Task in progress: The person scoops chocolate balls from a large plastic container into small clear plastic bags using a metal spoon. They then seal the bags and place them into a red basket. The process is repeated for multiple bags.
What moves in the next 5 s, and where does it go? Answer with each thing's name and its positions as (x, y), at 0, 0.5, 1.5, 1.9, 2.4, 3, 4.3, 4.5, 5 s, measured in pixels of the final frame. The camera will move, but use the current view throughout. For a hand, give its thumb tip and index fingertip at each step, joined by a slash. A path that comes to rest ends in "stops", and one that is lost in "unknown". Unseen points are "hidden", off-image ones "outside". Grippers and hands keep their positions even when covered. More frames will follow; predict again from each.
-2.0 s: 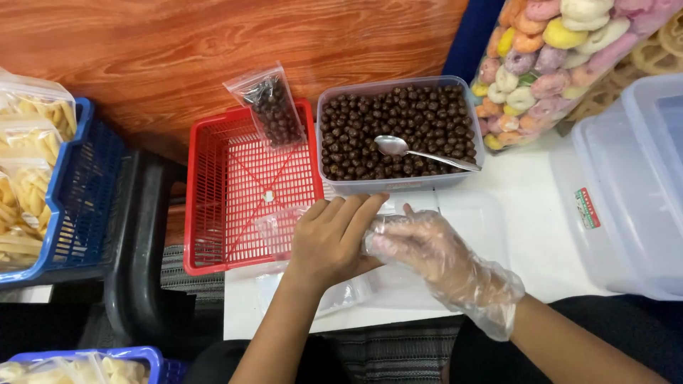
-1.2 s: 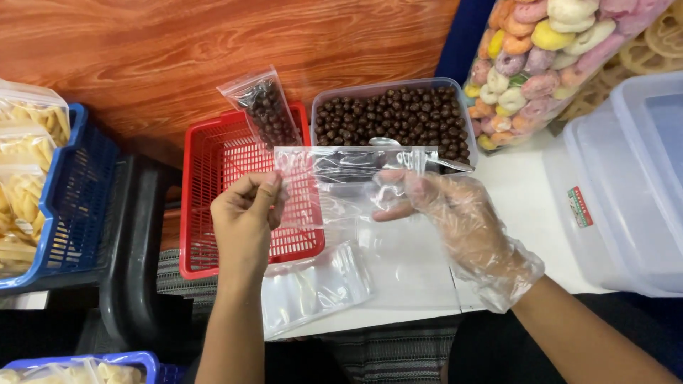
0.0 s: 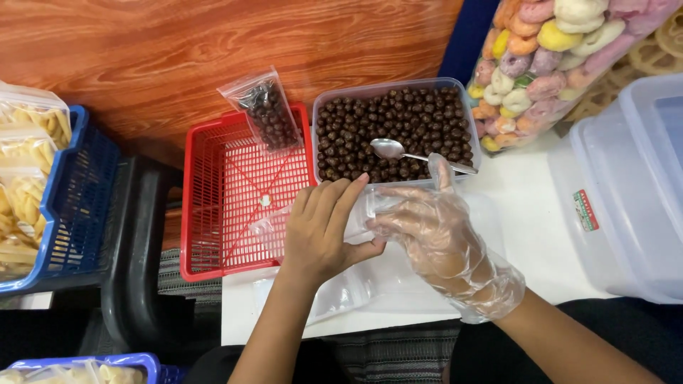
small clear zip bag: (315, 224) (340, 218) (306, 212) (310, 210) (311, 210) (319, 170) (323, 166) (320, 165) (331, 164)
metal spoon: (414, 156) (414, 156) (417, 137) (458, 114) (418, 137) (421, 130) (412, 150) stops
left hand: (390, 227)/(365, 177) (399, 238)/(347, 160) (364, 216)/(338, 152) (366, 215)/(337, 152) (369, 216)/(339, 153) (377, 181)/(353, 129) (376, 173)/(357, 121) (376, 172)/(354, 120) (387, 174)/(365, 121)
right hand: (375, 225)/(371, 208) (380, 221)/(374, 219) (434, 141)/(441, 138) (449, 142)/(449, 139) (437, 138)/(431, 138) (442, 122)/(446, 126) (428, 141)/(432, 149) (431, 135)/(439, 139) (427, 143)/(433, 141)

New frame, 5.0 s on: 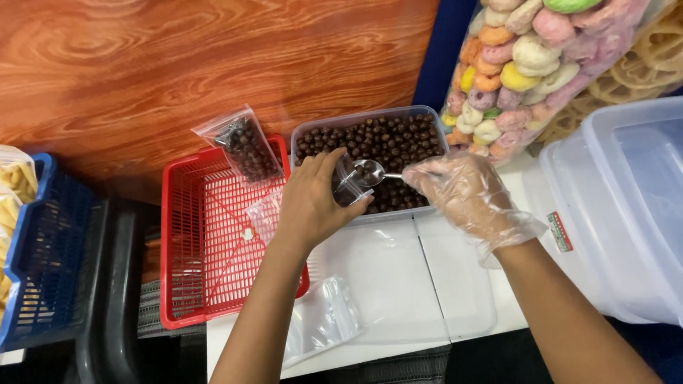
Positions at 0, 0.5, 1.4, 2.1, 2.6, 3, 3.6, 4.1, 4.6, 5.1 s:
small clear zip bag: (312, 197) (307, 198) (295, 205) (314, 197) (327, 192) (337, 197) (337, 197) (332, 199) (304, 200) (300, 199)
metal spoon: (390, 175) (421, 165) (386, 175) (381, 181) (374, 181) (377, 197) (375, 197) (369, 200) (420, 172) (386, 179)
left hand: (368, 204)/(343, 153) (358, 200)/(329, 149) (352, 207)/(326, 159) (371, 206)/(343, 153) (379, 199)/(354, 143) (387, 205)/(372, 150) (384, 203)/(369, 153) (381, 213)/(366, 160) (350, 204)/(335, 157) (350, 203)/(330, 154)
right hand: (404, 175)/(411, 170) (414, 181)/(421, 185) (396, 170)/(407, 170) (399, 177)/(402, 174) (395, 167)/(399, 156) (404, 175)/(407, 162) (399, 183)/(410, 168) (393, 183)/(397, 173) (455, 178)/(450, 180) (393, 181)/(396, 187)

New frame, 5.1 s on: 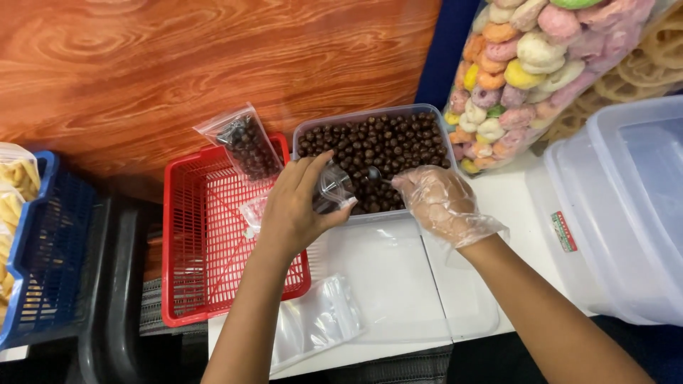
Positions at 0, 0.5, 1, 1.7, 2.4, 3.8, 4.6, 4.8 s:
small clear zip bag: (301, 198) (297, 200) (307, 193) (330, 186) (332, 185) (296, 188) (300, 191) (296, 195)
metal spoon: (387, 179) (381, 176) (392, 165) (374, 173) (373, 182) (423, 145) (391, 179) (388, 175)
left hand: (351, 203)/(331, 154) (349, 202)/(327, 154) (360, 197)/(337, 150) (377, 194)/(354, 138) (382, 195)/(362, 139) (342, 190)/(323, 144) stops
right hand: (395, 181)/(398, 188) (398, 176)/(400, 173) (418, 157)/(420, 157) (396, 156)/(402, 154) (389, 188)/(386, 180) (458, 155)/(479, 162) (411, 176)/(419, 184) (413, 173)/(417, 183)

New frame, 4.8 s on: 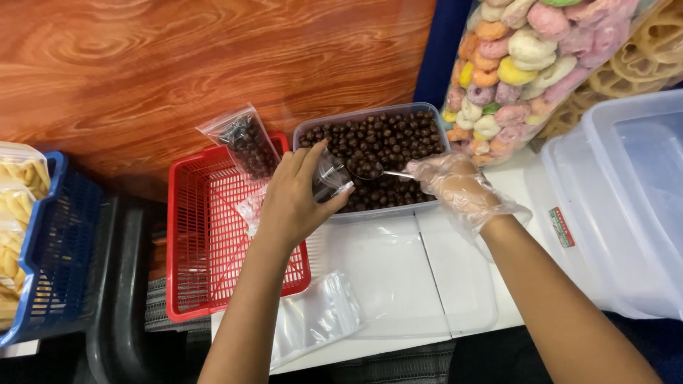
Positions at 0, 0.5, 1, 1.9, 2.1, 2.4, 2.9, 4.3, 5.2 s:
small clear zip bag: (297, 193) (307, 195) (319, 188) (327, 187) (315, 186) (300, 185) (297, 188) (314, 183) (317, 183)
metal spoon: (387, 173) (387, 167) (365, 180) (364, 194) (373, 168) (410, 174) (387, 181) (358, 175) (378, 159)
left hand: (346, 189)/(326, 143) (360, 198)/(335, 147) (367, 195)/(345, 141) (373, 201)/(352, 141) (356, 188)/(333, 139) (340, 187)/(314, 141) (340, 191)/(315, 143) (358, 185)/(327, 130) (359, 188)/(333, 132)
right hand: (411, 171)/(416, 181) (414, 161)/(414, 160) (388, 174)/(393, 176) (407, 185)/(423, 191) (430, 173)/(446, 179) (427, 170)/(449, 177) (398, 174)/(406, 185) (385, 166)/(398, 171) (396, 188)/(422, 191)

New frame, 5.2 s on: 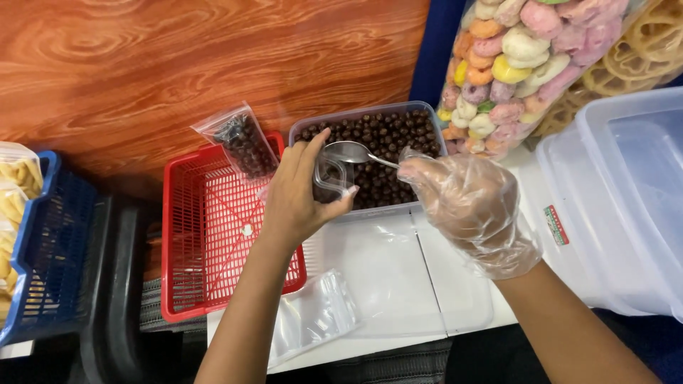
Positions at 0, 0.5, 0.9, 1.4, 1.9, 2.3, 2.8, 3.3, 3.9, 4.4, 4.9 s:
small clear zip bag: (312, 182) (313, 185) (313, 187) (310, 185) (305, 183) (303, 189) (328, 185) (311, 172) (311, 180) (303, 188) (310, 186)
metal spoon: (371, 158) (366, 169) (366, 180) (381, 184) (375, 184) (391, 166) (369, 182) (381, 140) (377, 188) (389, 162) (385, 162)
left hand: (353, 187)/(327, 130) (357, 187)/(333, 133) (355, 192)/(340, 141) (349, 197)/(322, 140) (347, 201)/(324, 150) (350, 200)/(330, 155) (375, 200)/(355, 152) (350, 176)/(314, 131) (352, 191)/(324, 143) (350, 196)/(328, 150) (358, 196)/(335, 150)
right hand: (389, 187)/(416, 190) (398, 183)/(409, 187) (413, 171)/(410, 190) (393, 181)/(402, 189) (389, 177)/(393, 188) (418, 155)/(424, 162) (392, 173)/(396, 180) (414, 176)/(430, 186) (389, 174)/(399, 184) (415, 152)/(424, 167) (413, 158)/(410, 158)

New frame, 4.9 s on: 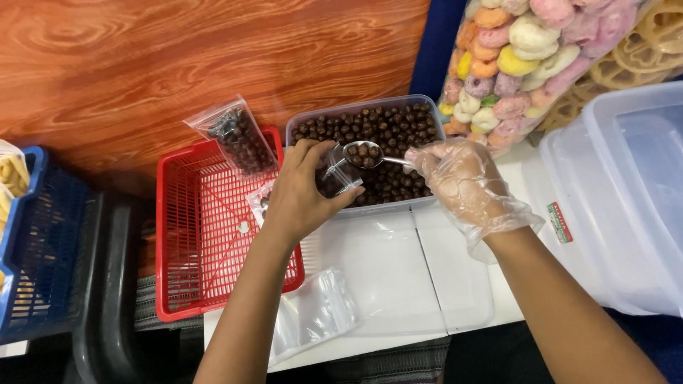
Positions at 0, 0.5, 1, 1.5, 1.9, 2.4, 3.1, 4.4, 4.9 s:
small clear zip bag: (309, 183) (315, 185) (313, 168) (319, 158) (352, 183) (351, 205) (362, 226) (360, 265) (355, 256)
metal spoon: (386, 159) (367, 171) (365, 149) (384, 176) hidden hidden hidden (365, 195) (365, 195)
left hand: (359, 193)/(334, 146) (366, 195)/(344, 145) (357, 172)/(315, 117) (363, 164)/(307, 107) (397, 205)/(337, 143) (376, 227)/(341, 156) (383, 265)/(372, 238) (389, 273)/(387, 245) (387, 262)/(377, 252)
right hand: (415, 154)/(412, 155) (387, 173)/(390, 185) (397, 165)/(397, 158) (398, 179)/(405, 178) (382, 211)/(369, 166) (390, 195)/(379, 190) (384, 202)/(378, 180) (379, 233)/(360, 217) (367, 244)/(359, 234)

